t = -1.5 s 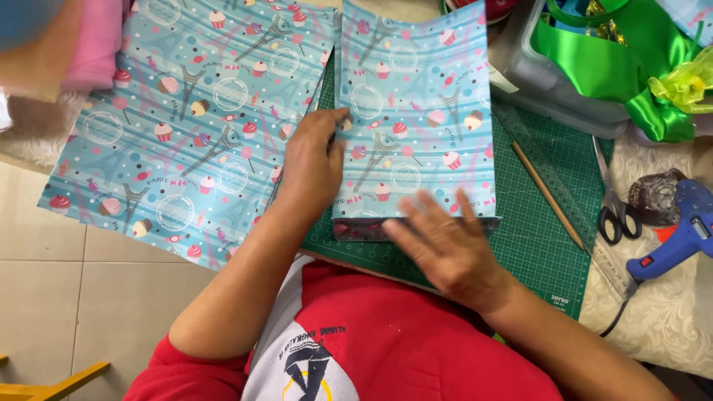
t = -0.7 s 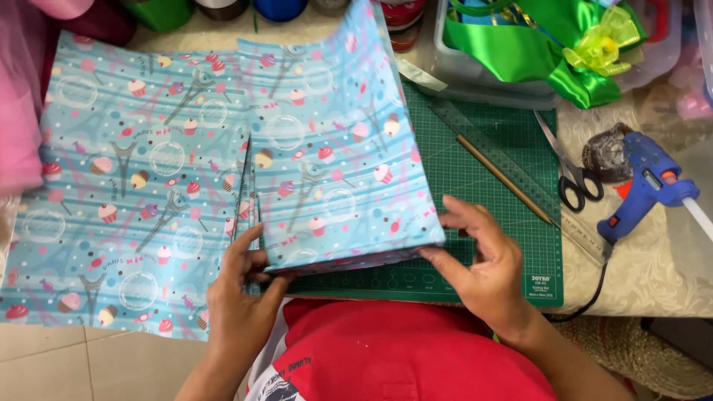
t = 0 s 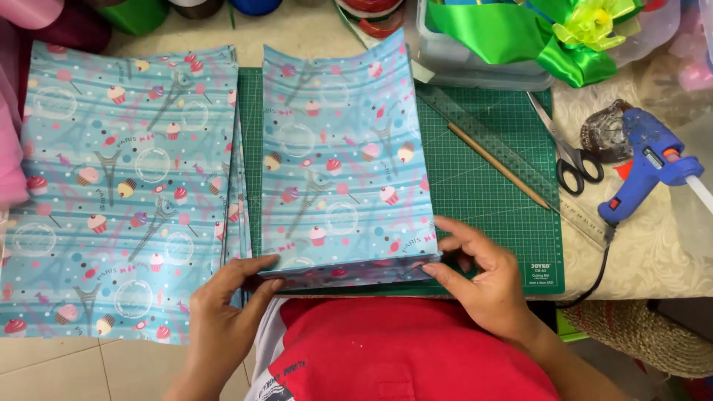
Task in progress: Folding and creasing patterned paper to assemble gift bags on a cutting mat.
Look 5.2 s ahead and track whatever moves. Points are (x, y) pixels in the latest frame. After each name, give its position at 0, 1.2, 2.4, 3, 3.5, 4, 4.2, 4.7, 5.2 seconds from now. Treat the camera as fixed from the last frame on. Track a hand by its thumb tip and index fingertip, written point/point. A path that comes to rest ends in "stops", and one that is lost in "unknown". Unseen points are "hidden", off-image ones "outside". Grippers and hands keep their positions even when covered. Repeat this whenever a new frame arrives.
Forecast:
blue patterned paper gift bag: (345, 167) (354, 157) (354, 153) (339, 165) (288, 156) (407, 227) (427, 229) (446, 226) (452, 229)
left hand: (278, 285)/(274, 261) (321, 257)/(322, 252) (351, 294)/(342, 237) (290, 270)/(276, 229) (208, 317)/(215, 270) (246, 292)/(223, 211) (295, 291)/(233, 223) (324, 296)/(222, 234) (306, 283)/(226, 220)
right hand: (430, 272)/(436, 223) (401, 247)/(390, 236) (408, 291)/(413, 235) (419, 263)/(409, 241) (418, 221)/(424, 140) (592, 262)/(576, 244) (383, 282)/(388, 273) (308, 308)/(285, 307) (300, 306)/(269, 311)

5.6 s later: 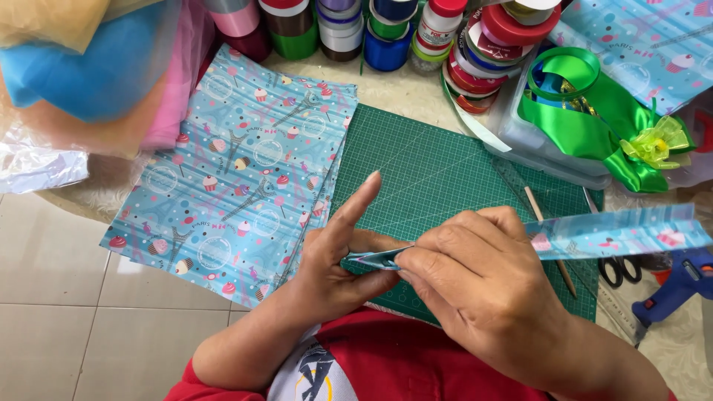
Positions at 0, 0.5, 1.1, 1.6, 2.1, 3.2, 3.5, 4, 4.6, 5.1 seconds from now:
blue patterned paper gift bag: (537, 239) (540, 249) (427, 207) (414, 169) (415, 181) (408, 198) (413, 203) (404, 218) (394, 219) (395, 221)
left hand: (397, 275)/(374, 179) (402, 269)/(398, 252) (340, 162)/(340, 174) (332, 124)/(305, 85) (347, 167)/(341, 135) (448, 145)/(441, 129) (455, 136)/(445, 121) (458, 166)/(456, 162) (461, 165)/(453, 162) (463, 161)/(465, 141)
right hand: (405, 272)/(398, 260) (402, 266)/(393, 251) (426, 199)/(418, 178) (334, 234)/(316, 198) (329, 260)/(320, 214) (446, 289)/(473, 237) (451, 290)/(470, 238) (459, 308)/(450, 278) (473, 253)/(463, 232) (465, 159)/(463, 153)

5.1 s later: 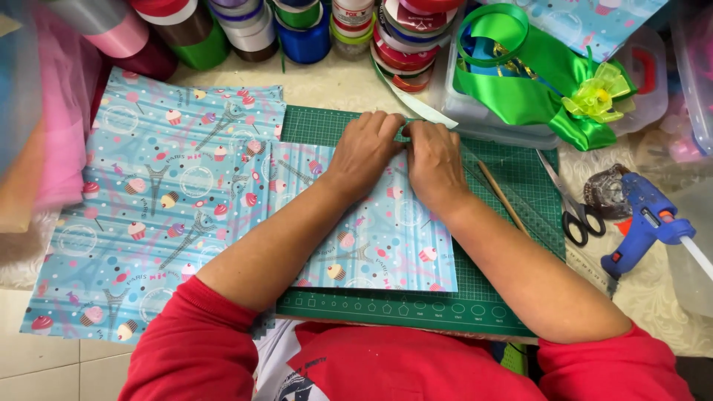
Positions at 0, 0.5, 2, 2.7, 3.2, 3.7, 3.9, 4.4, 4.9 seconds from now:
blue patterned paper gift bag: (348, 221) (342, 212) (348, 218) (359, 219) (360, 220) (360, 219) (358, 219) (362, 220) (354, 220)
left hand: (405, 143)/(402, 122) (304, 182)/(301, 145) (335, 200)/(311, 153) (385, 266)/(368, 170) (378, 272)/(368, 169) (386, 270)/(362, 167) (386, 269)/(362, 166) (386, 271)/(363, 168) (357, 290)/(372, 175)
right hand: (407, 140)/(404, 134) (385, 140)/(394, 142) (398, 128)/(402, 127) (394, 130)/(402, 125) (401, 126)/(396, 105) (374, 194)/(389, 156) (393, 194)/(415, 157) (396, 204)/(420, 165) (421, 335)/(423, 279)

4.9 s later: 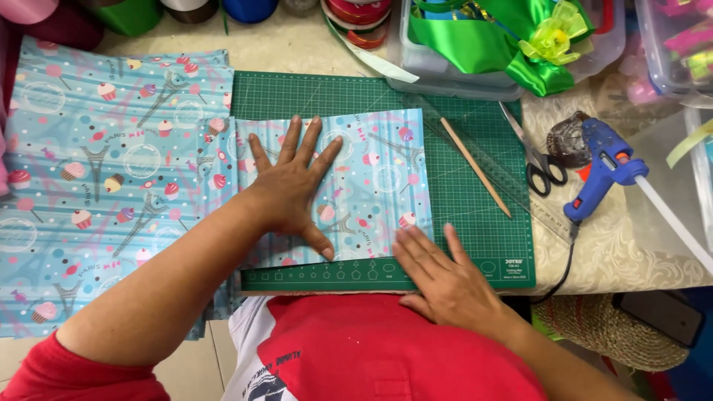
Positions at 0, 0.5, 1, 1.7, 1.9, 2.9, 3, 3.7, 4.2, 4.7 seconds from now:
blue patterned paper gift bag: (321, 189) (317, 190) (323, 186) (334, 185) (333, 201) (398, 270) (393, 270) (399, 273) (379, 229) (311, 62)
wooden pencil: (476, 167) (476, 167) (476, 167) (476, 167) (476, 167) (476, 167) (476, 167) (476, 167) (483, 161) (492, 152)
left hand: (331, 261)/(336, 140) (409, 211)/(386, 121) (431, 206)/(407, 115) (406, 144)/(400, 88) (403, 130)/(390, 103) (472, 195)/(476, 176) (477, 195)/(475, 176) (471, 198)/(470, 179) (444, 168)/(451, 135) (373, 182)/(417, 130)
right hand: (399, 299)/(396, 243) (418, 302)/(420, 251) (422, 297)/(425, 246) (436, 267)/(433, 244) (445, 219)/(439, 201) (505, 193)/(519, 164) (505, 188)/(518, 164) (505, 185)/(522, 172) (511, 141)/(535, 135) (513, 154)/(524, 133)

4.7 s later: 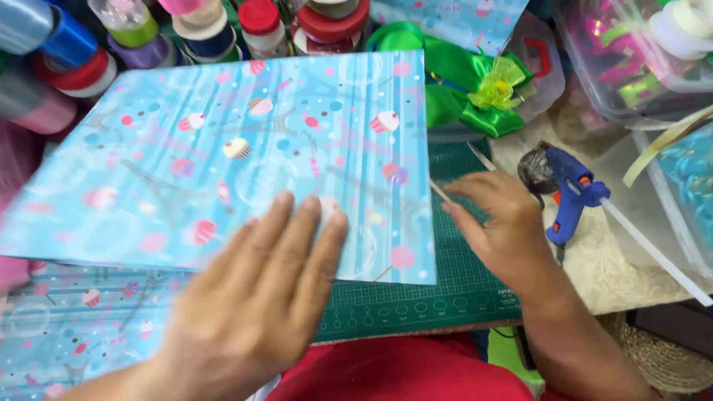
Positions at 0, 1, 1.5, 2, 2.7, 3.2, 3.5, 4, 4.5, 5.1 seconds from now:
blue patterned paper gift bag: (251, 167) (279, 231) (262, 247) (272, 236) stops
clear plastic ruler: (465, 213) (465, 213) (465, 213) (443, 216) (439, 230) (420, 245) (358, 232) (354, 228) (352, 224) (352, 220)
wooden pencil: (448, 198) (450, 179) stops
left hand: (309, 253)/(333, 211) (345, 160)/(339, 144) (327, 160)/(324, 162) (337, 165)/(330, 136) (372, 283)/(341, 182) (357, 251)/(325, 157) (359, 247)/(318, 154) (367, 237)/(340, 168) stops
right hand: (449, 205)/(454, 187) (436, 249)/(438, 229) (470, 233)/(471, 212) (459, 234)/(458, 214) (482, 265)/(483, 254) (474, 301)/(451, 253) (390, 266)/(378, 230) (377, 264)/(372, 237) (404, 236)/(395, 201) (403, 211)/(388, 182)

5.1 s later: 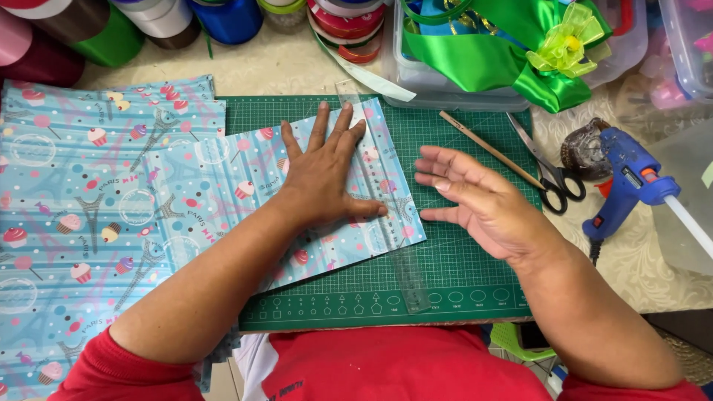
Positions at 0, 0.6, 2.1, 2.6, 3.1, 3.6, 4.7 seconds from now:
right hand: (440, 187)/(422, 149) (443, 176)/(420, 144) (441, 179)/(418, 149) (443, 179)/(418, 150) (420, 191)/(409, 160) (391, 179)/(376, 161) (413, 196)/(398, 201)

